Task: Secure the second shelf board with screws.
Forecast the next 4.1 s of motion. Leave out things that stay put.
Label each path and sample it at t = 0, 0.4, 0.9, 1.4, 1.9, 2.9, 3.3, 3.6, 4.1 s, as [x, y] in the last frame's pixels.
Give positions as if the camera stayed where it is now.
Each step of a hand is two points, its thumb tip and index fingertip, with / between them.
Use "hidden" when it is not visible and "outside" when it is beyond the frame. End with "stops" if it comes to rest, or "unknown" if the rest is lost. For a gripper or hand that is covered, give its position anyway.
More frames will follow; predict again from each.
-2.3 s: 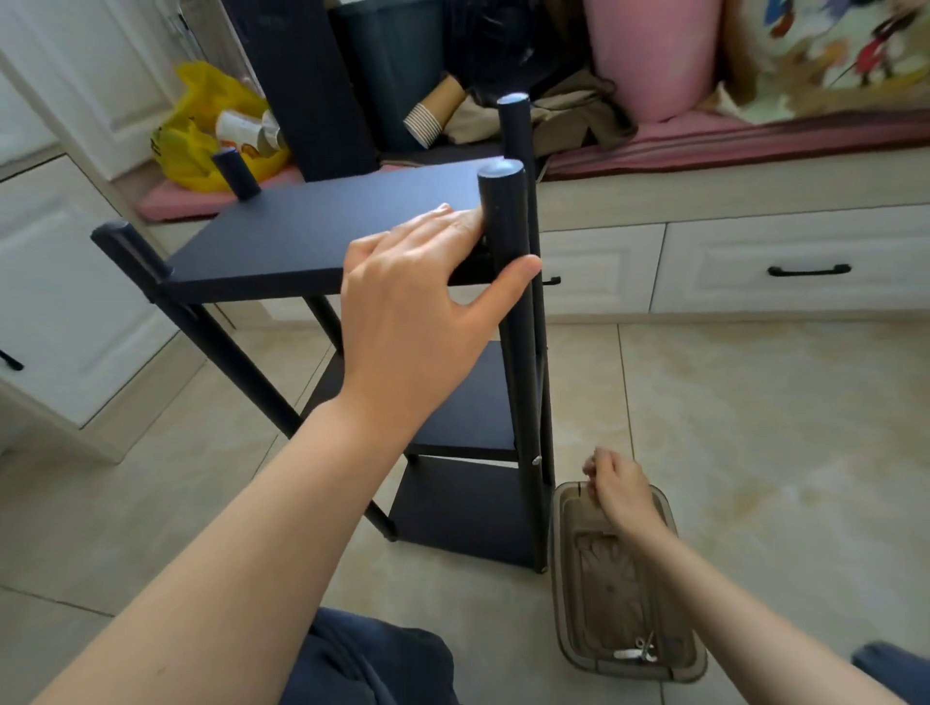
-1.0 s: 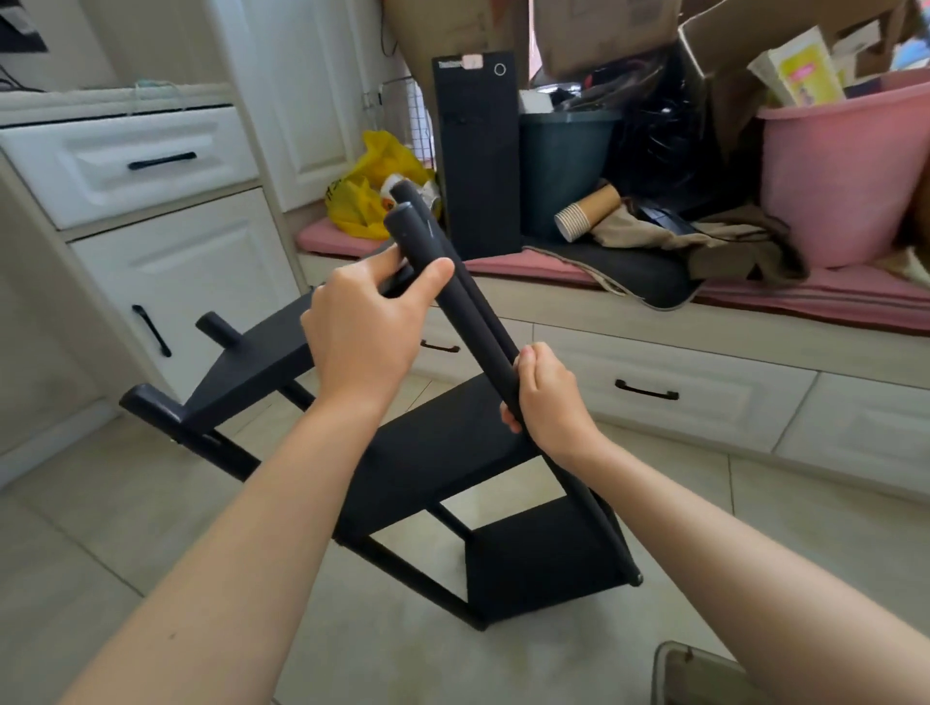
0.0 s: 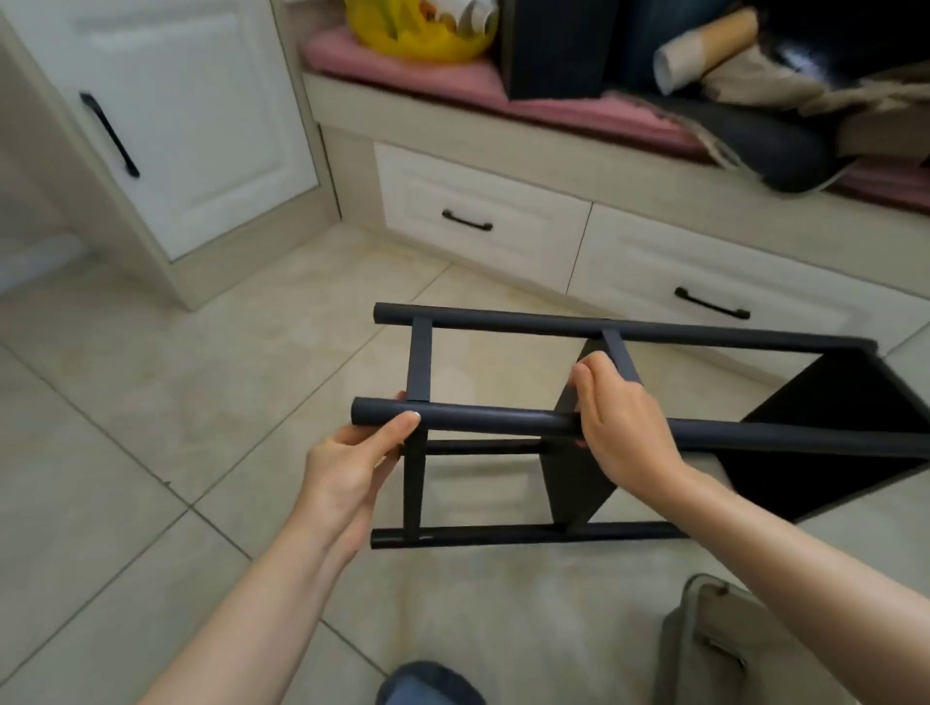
black three-tier shelf rack: [596, 436] [569, 461] [575, 461] [564, 469] [577, 475] [594, 512] [604, 522] stops
left hand: [414, 420]/[410, 411] [405, 491]/[400, 465] [402, 536]/[394, 514] [409, 542]/[398, 468] [423, 561]/[430, 479] [430, 630]/[445, 506] [430, 646]/[447, 521] [430, 649]/[449, 523] [429, 640]/[448, 515]
right hand: [576, 367]/[570, 390] [552, 428]/[558, 455] [456, 365]/[460, 384] [426, 381]/[436, 392] [443, 403]/[448, 407] [429, 575]/[420, 581] [428, 601]/[423, 607] stops

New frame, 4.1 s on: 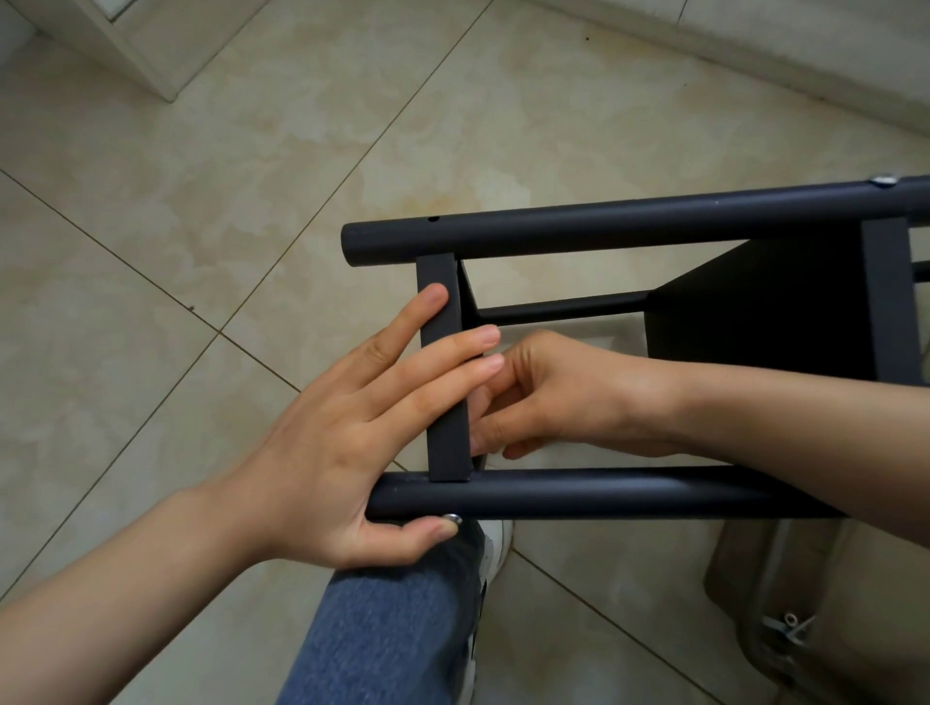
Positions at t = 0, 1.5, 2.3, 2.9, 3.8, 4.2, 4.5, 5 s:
black three-tier shelf rack: [763, 349] [756, 350] [745, 346] [749, 354] [745, 352] stops
right hand: [467, 444]/[463, 448] [457, 448]/[454, 460] [455, 449]/[465, 462] [452, 464]/[454, 464] [455, 441]/[459, 457] [448, 446]/[456, 462] [452, 443]/[458, 460] [441, 418]/[458, 453]

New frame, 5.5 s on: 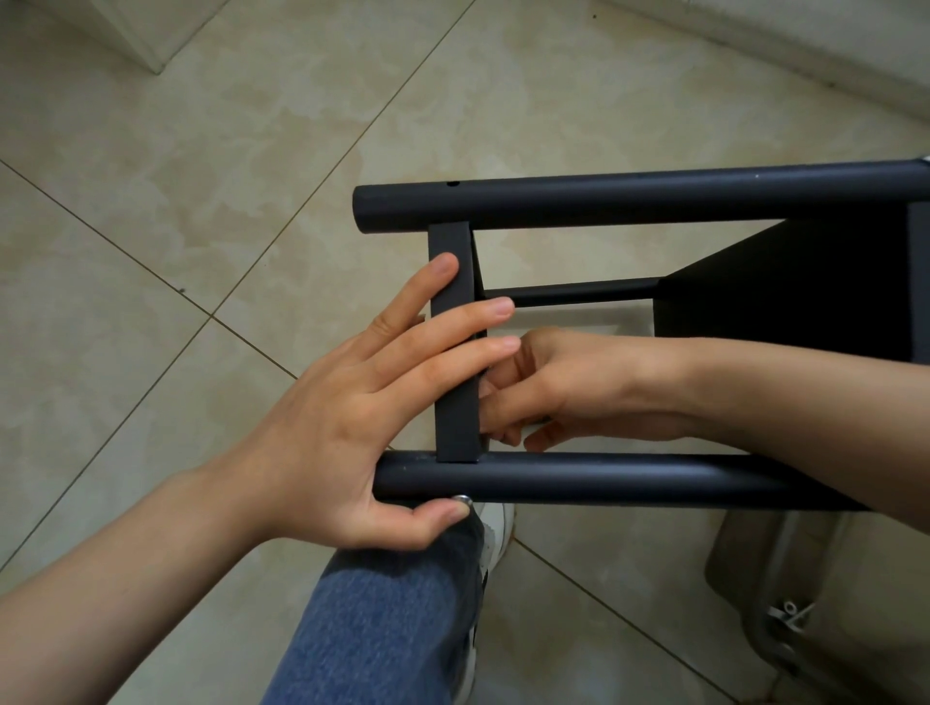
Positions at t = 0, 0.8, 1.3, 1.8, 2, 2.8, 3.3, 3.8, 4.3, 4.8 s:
black three-tier shelf rack: [779, 329] [778, 321] [787, 296] [823, 289] [838, 293] [843, 303] [907, 261] outside outside hidden
left hand: [474, 480]/[507, 325] [476, 472]/[506, 320] [472, 439]/[497, 292] [466, 403]/[453, 261] [478, 406]/[388, 271] [462, 317]/[427, 234] [493, 186]/[429, 151] unknown
right hand: [459, 429]/[479, 440] [469, 428]/[467, 435] [462, 397]/[467, 423] [529, 343]/[528, 368] [598, 365]/[581, 364] [772, 319]/[693, 285] [836, 254]/[761, 227] outside unknown

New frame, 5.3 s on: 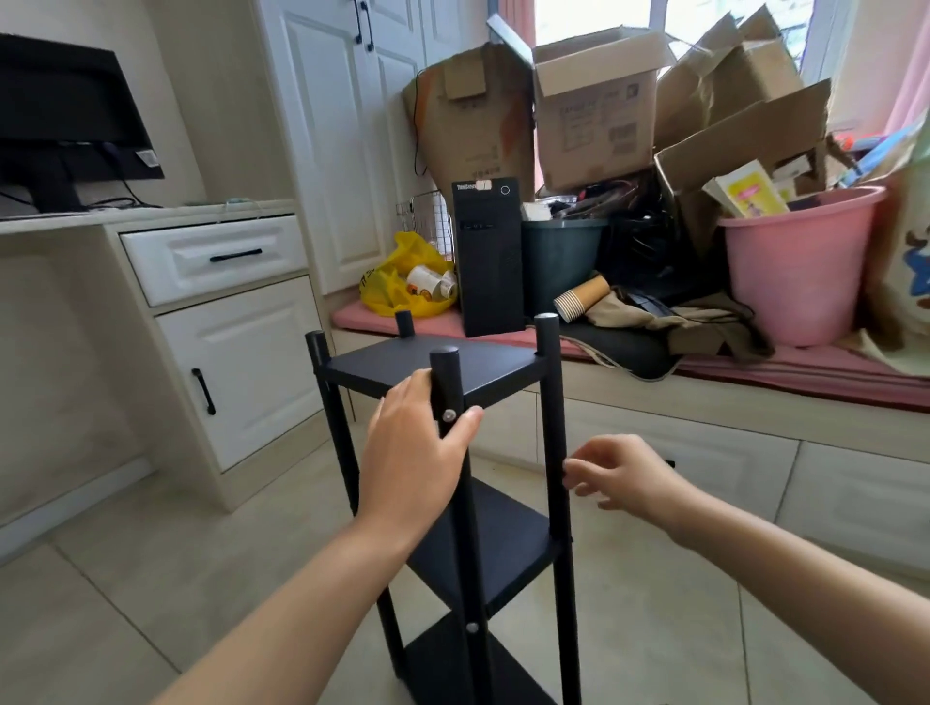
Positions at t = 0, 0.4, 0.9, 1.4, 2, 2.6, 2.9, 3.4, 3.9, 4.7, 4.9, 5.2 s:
black three-tier shelf rack: [472, 545] [476, 545] [484, 523] [536, 533] [554, 550] [560, 578] [568, 579] [574, 582] [570, 581] [555, 587] [559, 592] [560, 596]
left hand: [480, 399]/[462, 395] [483, 416]/[466, 413] [471, 414]/[457, 379] [474, 430]/[468, 390] [493, 453]/[477, 508] [619, 495]/[642, 499] [632, 500]/[634, 481] [631, 493]/[635, 472] [607, 477]/[618, 459] [591, 487]/[614, 476] stops
right hand: [563, 461]/[562, 471] [560, 451]/[555, 423] [580, 458]/[569, 436] [611, 506]/[610, 487] [629, 529]/[630, 510] [625, 563]/[626, 542] [657, 517]/[656, 475] [673, 447]/[645, 409] [647, 434]/[625, 391] [673, 644]/[680, 634] outside outside

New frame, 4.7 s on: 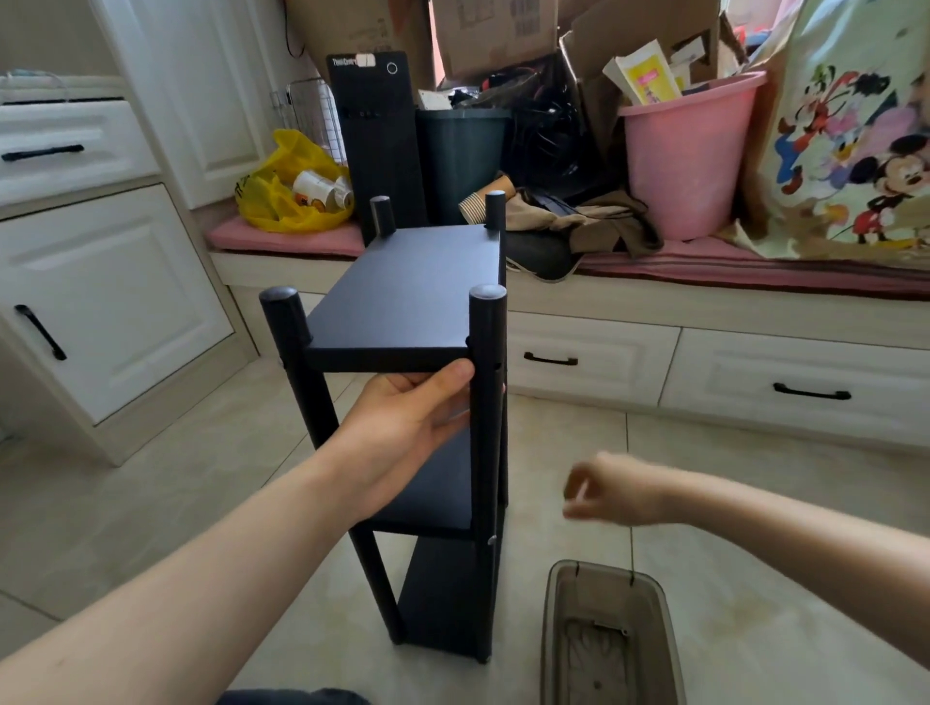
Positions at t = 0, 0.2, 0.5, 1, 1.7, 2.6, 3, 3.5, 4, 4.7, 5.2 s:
black three-tier shelf rack: [433, 472] [436, 476] [438, 480] [447, 480] [457, 468] [484, 444] [481, 445] [463, 459] [469, 458] [444, 474] [434, 480]
right hand: [560, 509]/[567, 500] [549, 596]/[578, 606] [524, 661]/[558, 621] [507, 679]/[531, 632] [554, 651]/[541, 630] [542, 633]/[541, 610] [549, 630]/[541, 616] [570, 641]/[556, 629] [581, 650]/[572, 621] [544, 566]/[537, 562] [531, 510]/[546, 502]

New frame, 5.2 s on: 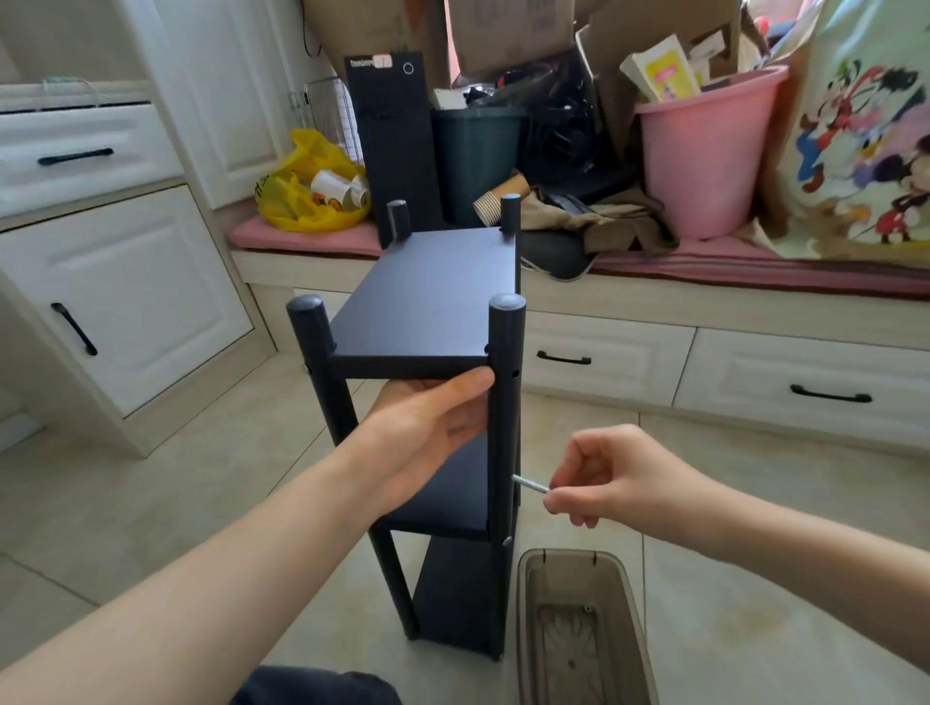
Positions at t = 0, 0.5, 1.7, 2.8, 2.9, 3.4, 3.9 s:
long silver screw: [532, 484] [533, 385] [506, 377] stops
left hand: [489, 377]/[505, 356] [481, 379]/[494, 360] [476, 380]/[493, 359] [472, 382]/[493, 365] [474, 383]/[493, 364] [488, 372]/[475, 391] [517, 372]/[489, 333]
right hand: [543, 506]/[558, 499] [535, 417]/[560, 413] [497, 390]/[519, 392] [503, 382]/[510, 383] [502, 380]/[513, 372] [502, 377]/[487, 332] [512, 345]/[497, 341]

